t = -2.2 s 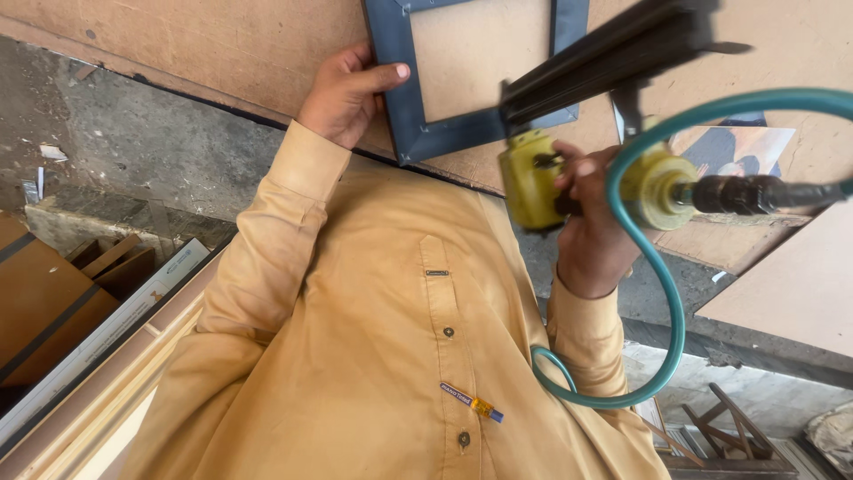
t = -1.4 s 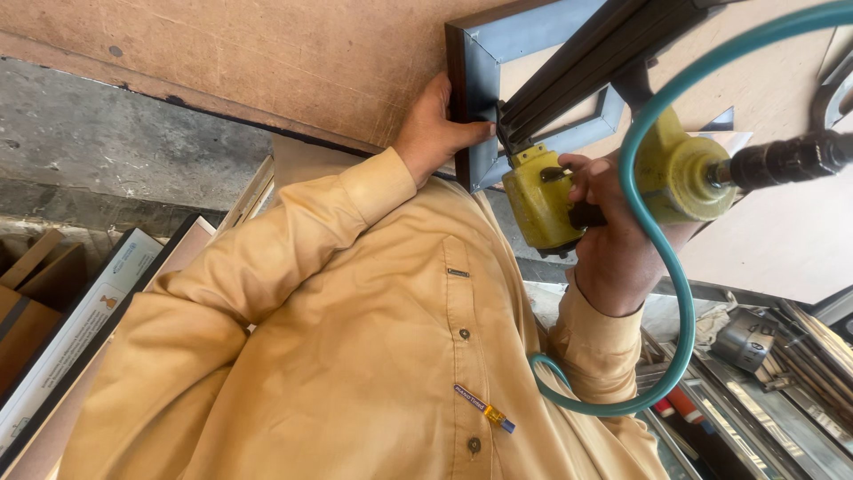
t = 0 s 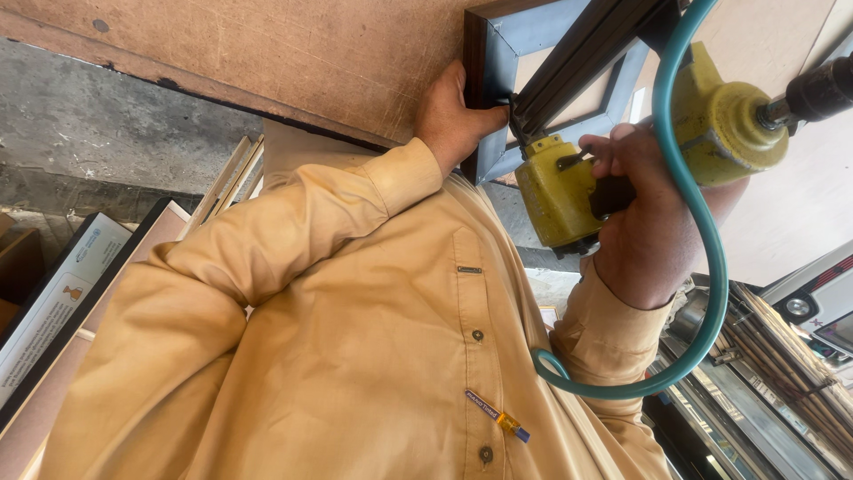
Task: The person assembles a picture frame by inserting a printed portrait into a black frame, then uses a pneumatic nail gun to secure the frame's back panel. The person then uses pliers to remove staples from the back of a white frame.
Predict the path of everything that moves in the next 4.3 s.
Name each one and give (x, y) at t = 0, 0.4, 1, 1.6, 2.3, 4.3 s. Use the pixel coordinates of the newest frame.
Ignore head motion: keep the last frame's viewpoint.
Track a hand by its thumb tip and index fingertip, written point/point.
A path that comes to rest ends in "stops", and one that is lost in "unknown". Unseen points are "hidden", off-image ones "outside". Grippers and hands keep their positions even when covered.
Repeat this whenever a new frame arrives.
black frame with portrait: (557, 77) (562, 73) (514, 49) (457, 71) (472, 86) (496, 63)
pneumatic nail gun: (626, 133) (654, 170) (667, 182) (662, 165) (634, 139) (695, 192)
left hand: (509, 110)/(488, 79) (510, 103)/(491, 64) (458, 55)/outside (522, 142)/(520, 115) (517, 147)/(519, 122) (422, 33)/(390, 8)
right hand: (633, 134)/(663, 130) (649, 201)/(680, 191) (632, 212)/(663, 200) (646, 163)/(672, 158) (648, 138)/(691, 102) (675, 174)/(687, 171)

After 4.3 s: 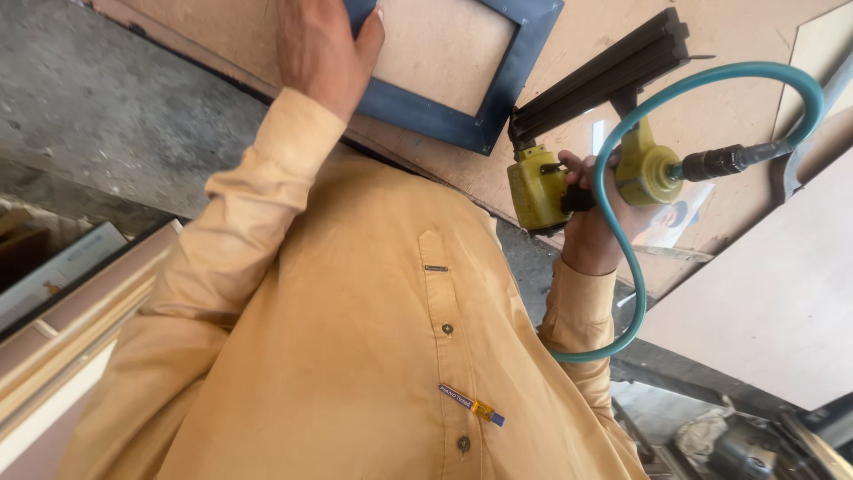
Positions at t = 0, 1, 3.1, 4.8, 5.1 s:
black frame with portrait: (440, 51) hidden (338, 36) (372, 61) (391, 62)
pneumatic nail gun: (600, 147) (622, 187) (680, 136) stops
left hand: (372, 18)/outside outside outside unknown
right hand: (604, 157)/(616, 155) (629, 197)/(663, 190) (466, 32)/outside (440, 50)/(453, 22) (456, 69)/(466, 40)

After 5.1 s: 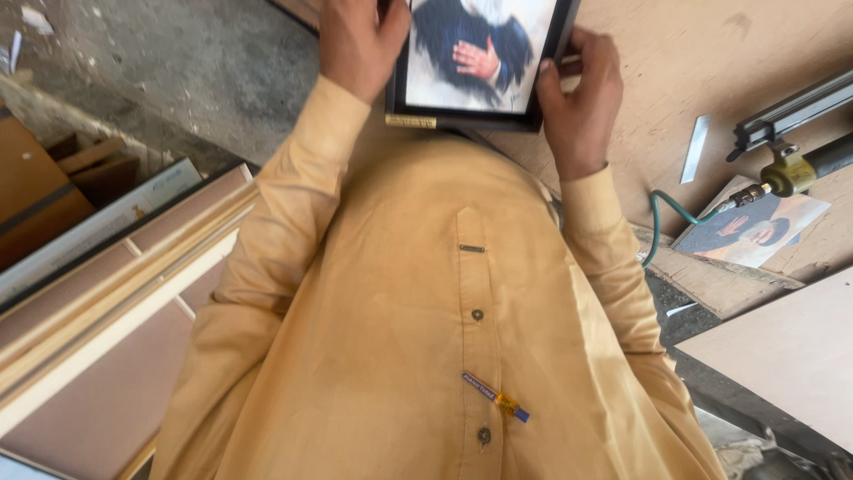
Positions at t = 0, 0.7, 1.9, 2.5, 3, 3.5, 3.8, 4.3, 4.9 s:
black frame with portrait: (477, 47) (513, 67) outside outside stops
empty black frame: hidden hidden hidden hidden outside (748, 57) (712, 92) (808, 127) (808, 127)
white-edged portrait board: (753, 227) (753, 227) (753, 227) (753, 227) (753, 227) (753, 227) (758, 245) (746, 235) (795, 275)
left hand: (400, 3)/(391, 2) (446, 35)/outside outside outside outside (516, 63)/(520, 15) (509, 44)/(515, 6) (543, 48)/outside (668, 137)/(701, 109)
right hand: (547, 63)/(565, 33) (575, 132)/(598, 107) (778, 115)/(813, 98) unknown

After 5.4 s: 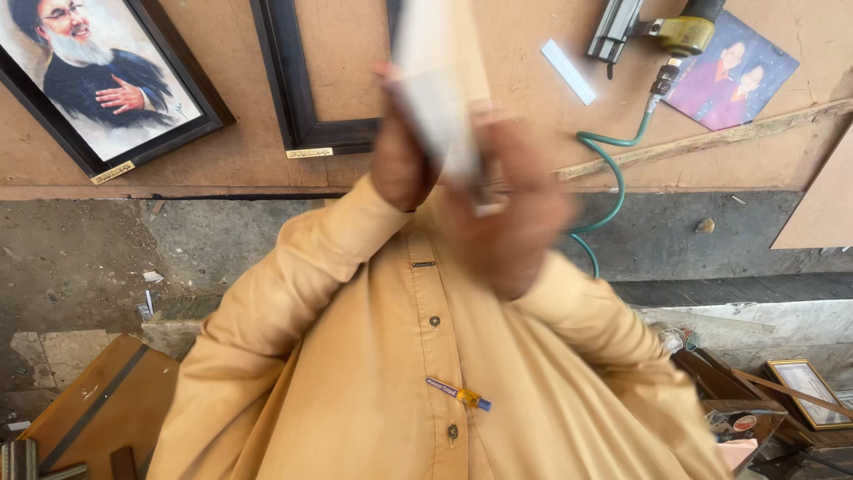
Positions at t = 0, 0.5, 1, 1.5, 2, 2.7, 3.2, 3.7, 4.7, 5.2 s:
white-edged portrait board: (440, 87) (311, 137) (298, 166) (299, 183) (296, 208) (324, 207) (392, 208) (358, 201) (276, 181) (279, 190)
teal-handled pliers: hidden hidden outside (565, 130) (480, 123) (517, 144) (531, 99) (490, 169) (505, 177) (507, 181)
left hand: (394, 78)/outside (221, 117)/(305, 52) (257, 122)/(314, 86) (330, 125)/(417, 148) (329, 149)/(370, 198) (353, 158)/(372, 212) (408, 136)/(464, 162) (321, 164)/(409, 154) (265, 119)/(314, 98) (257, 115)/(300, 103)

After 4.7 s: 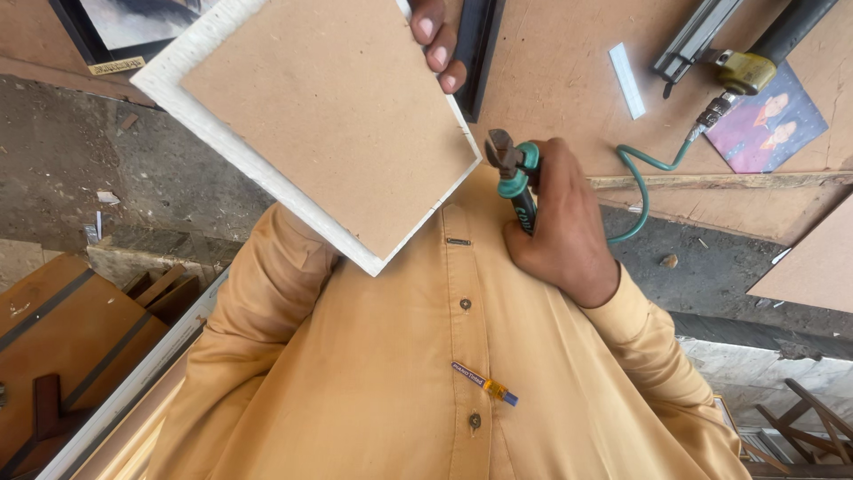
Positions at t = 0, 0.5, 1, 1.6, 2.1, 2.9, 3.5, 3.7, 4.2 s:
white-edged portrait board: (320, 120) (326, 130) (325, 138) (339, 147) (338, 156) (322, 142) (328, 119) (328, 116) (364, 129)
teal-handled pliers: (514, 173) (512, 177) (524, 174) (516, 176) (515, 183) (549, 195) (546, 203) (518, 200) (518, 208)
left hand: (341, 45)/(404, 34) (345, 36)/(405, 33) (323, 40)/(412, 43) (329, 40)/(428, 60) (267, 67)/(420, 82) (311, 43)/(427, 52) (318, 36)/(424, 40) (326, 35)/(423, 40) (355, 30)/(435, 47)
right hand: (526, 216)/(525, 158) (523, 209)/(531, 173) (525, 216)/(526, 168) (528, 210)/(535, 160) (522, 208)/(529, 180) (535, 212)/(553, 174) (538, 210)/(552, 169) (530, 207)/(543, 168) (533, 193)/(549, 170)

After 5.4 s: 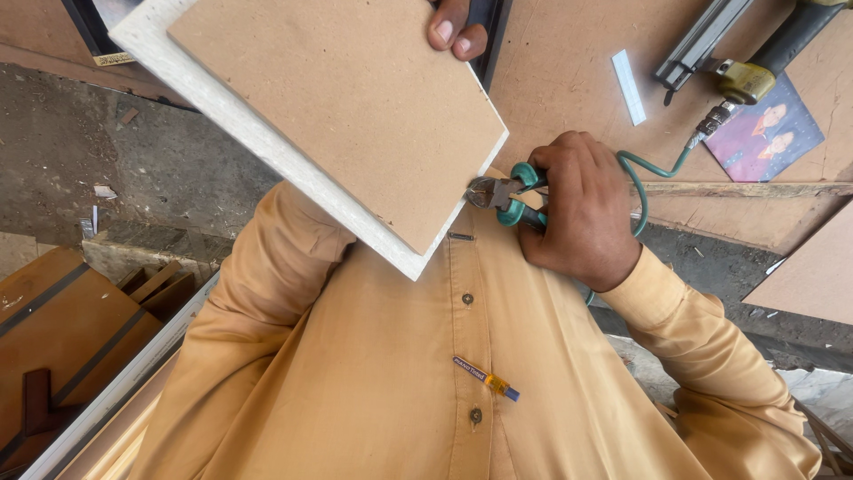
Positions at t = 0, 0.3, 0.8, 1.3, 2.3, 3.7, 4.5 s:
white-edged portrait board: (340, 109) (328, 108) (321, 112) (327, 114) (349, 101) (371, 133) (365, 134)
teal-handled pliers: (514, 196) (514, 192) (505, 190) (577, 220) (569, 141) (546, 201) (522, 182)
left hand: (315, 75)/(419, 1) (306, 84)/(402, 20) (308, 72)/(397, 23) (330, 50)/(408, 24) (337, 22)/(408, 12) (370, 18)/(506, 5) (339, 46)/(461, 1)
right hand: (529, 208)/(539, 163) (533, 221)/(537, 168) (517, 206)/(526, 173) (546, 230)/(552, 189) (515, 202)/(515, 171) (568, 209)/(589, 186) (546, 204)/(548, 162)

